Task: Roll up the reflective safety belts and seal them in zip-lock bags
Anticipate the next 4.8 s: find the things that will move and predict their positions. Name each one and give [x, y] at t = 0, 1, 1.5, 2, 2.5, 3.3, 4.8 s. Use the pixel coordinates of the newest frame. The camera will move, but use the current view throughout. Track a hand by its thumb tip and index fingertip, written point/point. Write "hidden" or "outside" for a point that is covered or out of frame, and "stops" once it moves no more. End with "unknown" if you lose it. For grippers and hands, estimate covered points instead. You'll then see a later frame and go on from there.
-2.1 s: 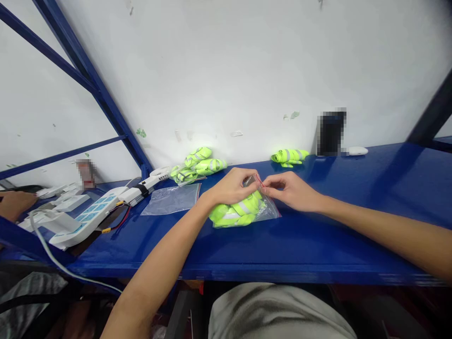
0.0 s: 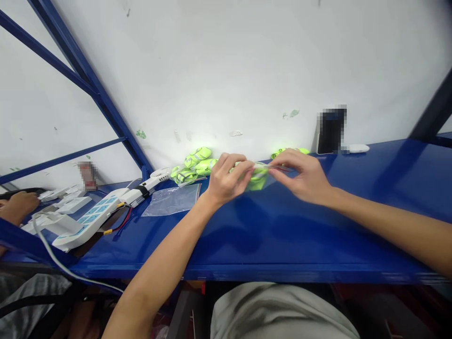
zip-lock bag containing a reflective belt: [254, 179] [256, 185] [261, 188] [257, 186] [256, 186] [250, 167] [250, 167]
clear zip-lock bag with red seal: [172, 200] [172, 200] [172, 200] [172, 200] [172, 200] [172, 200] [212, 195]
left hand: [250, 170]/[252, 168] [262, 173]/[261, 175] [260, 177]/[260, 175] [258, 175]/[255, 174] [257, 175]/[257, 177] [217, 164]/[211, 179] [262, 198]/[263, 177]
right hand: [270, 171]/[268, 170] [270, 175]/[266, 178] [269, 177]/[268, 178] [269, 176]/[266, 177] [269, 177]/[274, 180] [265, 167]/[260, 168] unknown

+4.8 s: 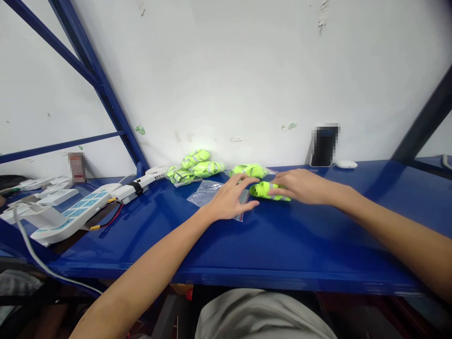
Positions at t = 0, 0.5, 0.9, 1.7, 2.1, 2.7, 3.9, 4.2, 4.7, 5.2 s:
clear zip-lock bag with red seal: [212, 197] [204, 199] [203, 202] [207, 198] [210, 195] [216, 199] [217, 191] [214, 190] [216, 189] [219, 192]
left hand: [258, 203]/[260, 184] [256, 197]/[250, 195] [244, 185]/[242, 189] [236, 202]/[229, 212] [234, 214]/[229, 215] [235, 202]/[240, 192] [251, 209]/[248, 187] [251, 198]/[250, 178] [258, 203]/[254, 187] [263, 208]/[260, 193]

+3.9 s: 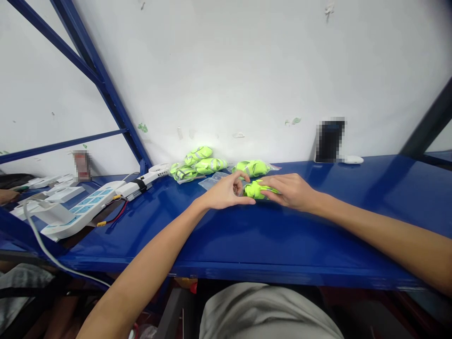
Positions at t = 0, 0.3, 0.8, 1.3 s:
left hand: [255, 205]/[251, 184] [254, 194]/[253, 174] [261, 199]/[256, 183] [266, 204]/[263, 189]

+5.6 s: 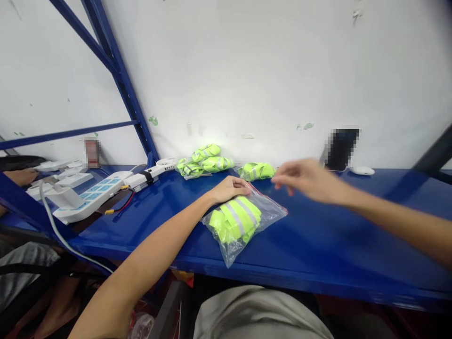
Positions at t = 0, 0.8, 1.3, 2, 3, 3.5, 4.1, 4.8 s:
left hand: [253, 192]/[252, 193] [258, 191]/[256, 195] [259, 194]/[257, 197] [261, 196]/[258, 198] [257, 191]/[256, 193] [255, 193]/[255, 195] [258, 193]/[251, 194] [251, 178]/[230, 186]

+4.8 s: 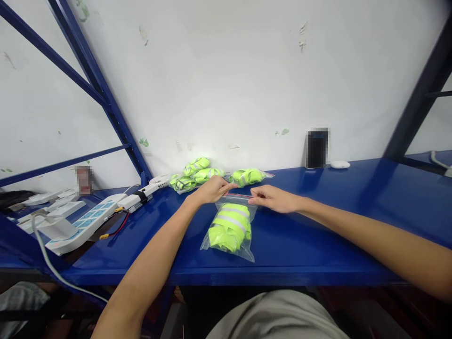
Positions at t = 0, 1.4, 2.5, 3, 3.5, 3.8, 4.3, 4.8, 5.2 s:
rolled neon reflective belt: [230, 227] [240, 209] stops
clear zip-lock bag with red seal: [231, 225] [241, 210] [246, 209] stops
left hand: [240, 185]/[222, 196] [230, 186]/[224, 189] [247, 199]/[252, 198] [250, 200]/[256, 198] [249, 200]/[254, 201] [249, 201]/[256, 199] [251, 200]/[253, 201] stops
right hand: [247, 200]/[263, 201] [257, 191]/[257, 194] [253, 196]/[253, 207] [255, 201]/[256, 207] [255, 198]/[258, 205] [257, 200]/[256, 207] [255, 200]/[257, 208] [259, 207]/[257, 211] [253, 198]/[257, 202]

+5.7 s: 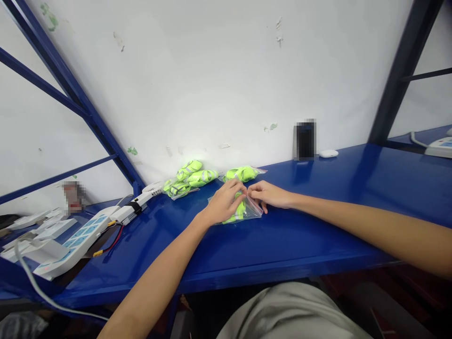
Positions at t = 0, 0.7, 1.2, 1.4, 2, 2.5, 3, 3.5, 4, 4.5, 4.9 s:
rolled neon reflective belt: [236, 211] [236, 209] [235, 207] [236, 208] [233, 209] [232, 208] [235, 207] [238, 204] [238, 195] [250, 186] [258, 179]
clear zip-lock bag with red seal: [241, 210] [244, 210] [244, 208] [241, 207] [239, 208] [239, 208] [240, 206] [243, 202] [243, 195] [245, 190] [239, 189]
left hand: [245, 195]/[248, 197] [242, 197]/[247, 200] [241, 197]/[246, 199] [244, 197]/[248, 200] [235, 186]/[235, 187] [237, 187]/[231, 200] [233, 184]/[229, 197] [236, 181]/[235, 186] [220, 175]/[222, 176] [231, 190]/[228, 187] [224, 188]/[220, 185]
right hand: [246, 196]/[251, 202] [249, 197]/[254, 200] [249, 196]/[253, 199] [254, 193]/[258, 195] [255, 190]/[254, 188] [248, 198]/[264, 202] [245, 201]/[259, 204] [243, 206]/[252, 204] [247, 198]/[257, 198] [261, 187]/[256, 185] [266, 176]/[261, 175]

